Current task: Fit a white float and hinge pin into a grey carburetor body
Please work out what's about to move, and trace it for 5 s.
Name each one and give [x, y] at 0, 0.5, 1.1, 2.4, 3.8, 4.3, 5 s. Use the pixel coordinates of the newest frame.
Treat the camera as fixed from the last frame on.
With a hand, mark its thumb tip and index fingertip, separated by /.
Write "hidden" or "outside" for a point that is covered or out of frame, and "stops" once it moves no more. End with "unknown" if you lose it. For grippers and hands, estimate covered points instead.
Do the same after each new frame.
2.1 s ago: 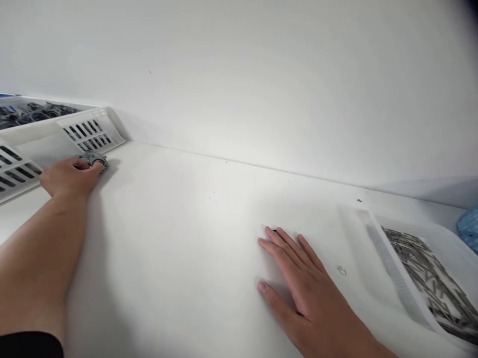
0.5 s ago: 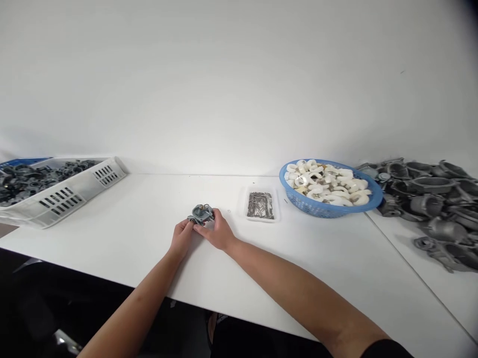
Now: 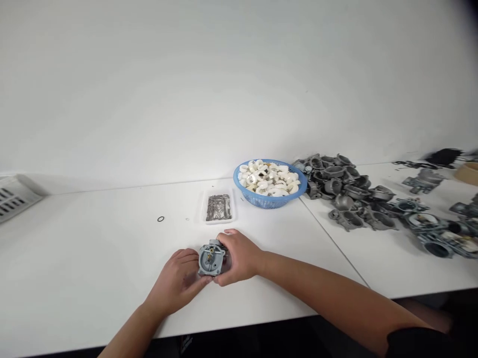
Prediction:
grey carburetor body: [212, 259] [243, 227] [240, 228] [233, 223] [229, 214] stops
left hand: [206, 275]/[206, 276] [241, 245]/[236, 235] [233, 240]/[232, 225] [228, 232]/[225, 225] [226, 230]/[232, 215] [225, 231]/[231, 226] [224, 229]/[230, 228]
right hand: [215, 282]/[221, 251] [239, 245]/[252, 231] [240, 241]/[255, 236] [266, 186]/[264, 192] [235, 216]/[232, 217] [238, 213]/[232, 214] [237, 212]/[236, 219]

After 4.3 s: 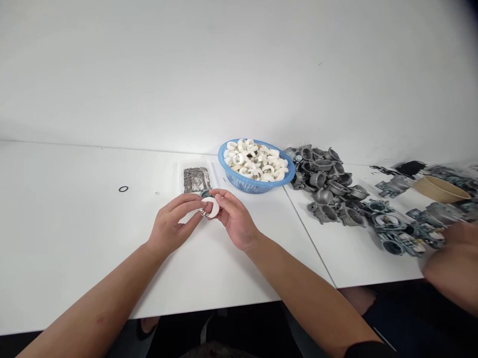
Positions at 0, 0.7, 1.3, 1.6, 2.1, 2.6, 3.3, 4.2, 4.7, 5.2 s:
grey carburetor body: [206, 194] [206, 194] [206, 194] [206, 194] [206, 194] [209, 206] [211, 206] [208, 211] stops
white plastic float: [211, 207] [210, 205] [203, 202] [206, 202] [211, 193] [212, 194] [207, 198] [205, 201] [201, 207] [203, 206]
left hand: [199, 212]/[206, 207] [198, 210]/[205, 209] [195, 209]/[203, 208] [196, 210]/[207, 207] [212, 217]/[204, 184] [214, 224]/[209, 190] [204, 209]/[201, 183] [205, 205]/[202, 195] [209, 218]/[202, 199] [206, 215]/[200, 201]
right hand: [217, 193]/[210, 194] [215, 192]/[214, 200] [200, 213]/[202, 196] [204, 212]/[203, 198] [212, 200]/[214, 187] [209, 203]/[211, 190] [215, 196]/[210, 192] [210, 203]/[204, 193] [208, 218]/[202, 198] [207, 219]/[204, 200]

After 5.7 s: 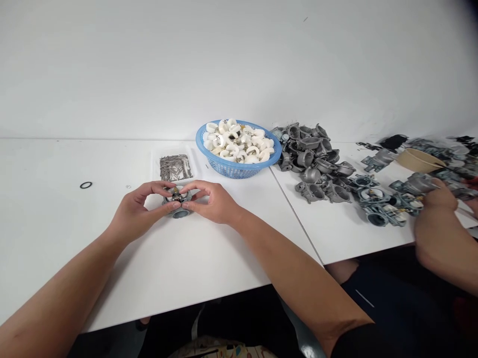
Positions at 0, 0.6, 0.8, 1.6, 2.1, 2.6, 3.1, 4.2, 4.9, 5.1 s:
left hand: [180, 203]/[170, 199] [180, 203]/[168, 192] [182, 202]/[170, 191] [181, 204]/[171, 194] [178, 204]/[173, 195] [178, 204]/[178, 189] stops
right hand: [182, 205]/[179, 195] [183, 203]/[178, 199] [184, 202]/[179, 198] [199, 177]/[196, 180] [183, 173]/[173, 170] [183, 180]/[177, 174] [178, 189]/[178, 179] [178, 186]/[177, 177] [171, 166]/[176, 172] [191, 172]/[191, 180]

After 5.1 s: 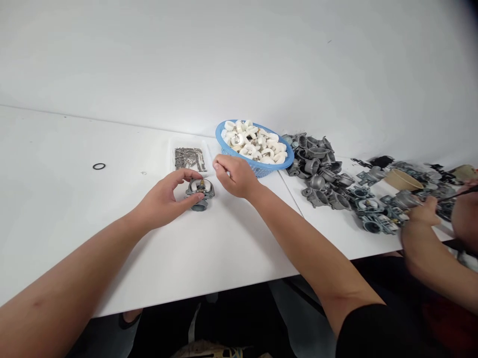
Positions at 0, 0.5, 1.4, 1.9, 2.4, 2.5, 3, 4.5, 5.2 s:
thin metal hinge pin: hidden [219, 182] [213, 186] [213, 186] [212, 188] [212, 187] [210, 189] stops
right hand: [217, 165]/[213, 173] [224, 180]/[223, 185] [223, 186]/[213, 188] [220, 187]/[213, 189] [221, 188]/[214, 191] [221, 188]/[213, 191] [221, 190]/[210, 192] [216, 189]/[213, 180] [213, 189]/[216, 175]

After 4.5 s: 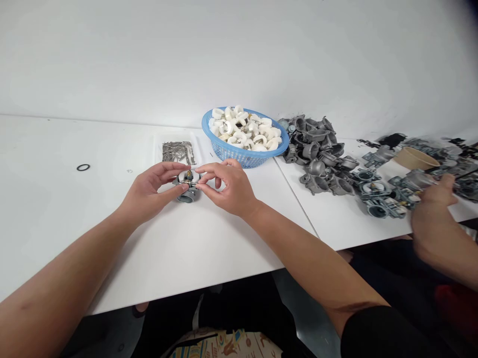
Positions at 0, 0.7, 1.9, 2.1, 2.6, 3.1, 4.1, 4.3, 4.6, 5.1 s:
left hand: [191, 185]/[187, 169] [194, 182]/[186, 167] [193, 184]/[187, 168] [194, 183]/[187, 168] [192, 184]/[179, 176] [194, 182]/[181, 173] [190, 182]/[182, 170] [190, 183]/[179, 172] [188, 186]/[177, 171] [192, 186]/[181, 168]
right hand: [201, 182]/[196, 173] [197, 182]/[199, 167] [199, 182]/[201, 184] [199, 180]/[200, 184] [196, 181]/[198, 188] [196, 180]/[199, 185] [197, 176]/[198, 182] [199, 171]/[199, 182] [200, 171]/[199, 180] [203, 178]/[201, 182]

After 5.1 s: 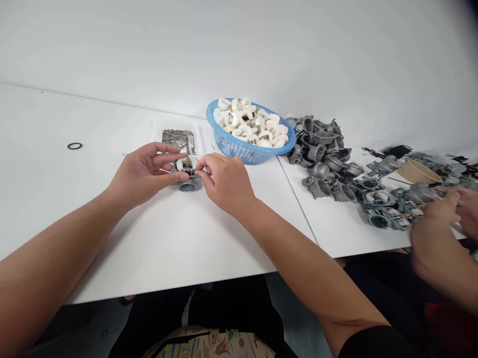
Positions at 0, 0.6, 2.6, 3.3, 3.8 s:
right hand: [201, 170]/[200, 174] [201, 167]/[199, 174] [200, 167]/[196, 172] [187, 176]/[197, 153] [181, 191]/[195, 151]

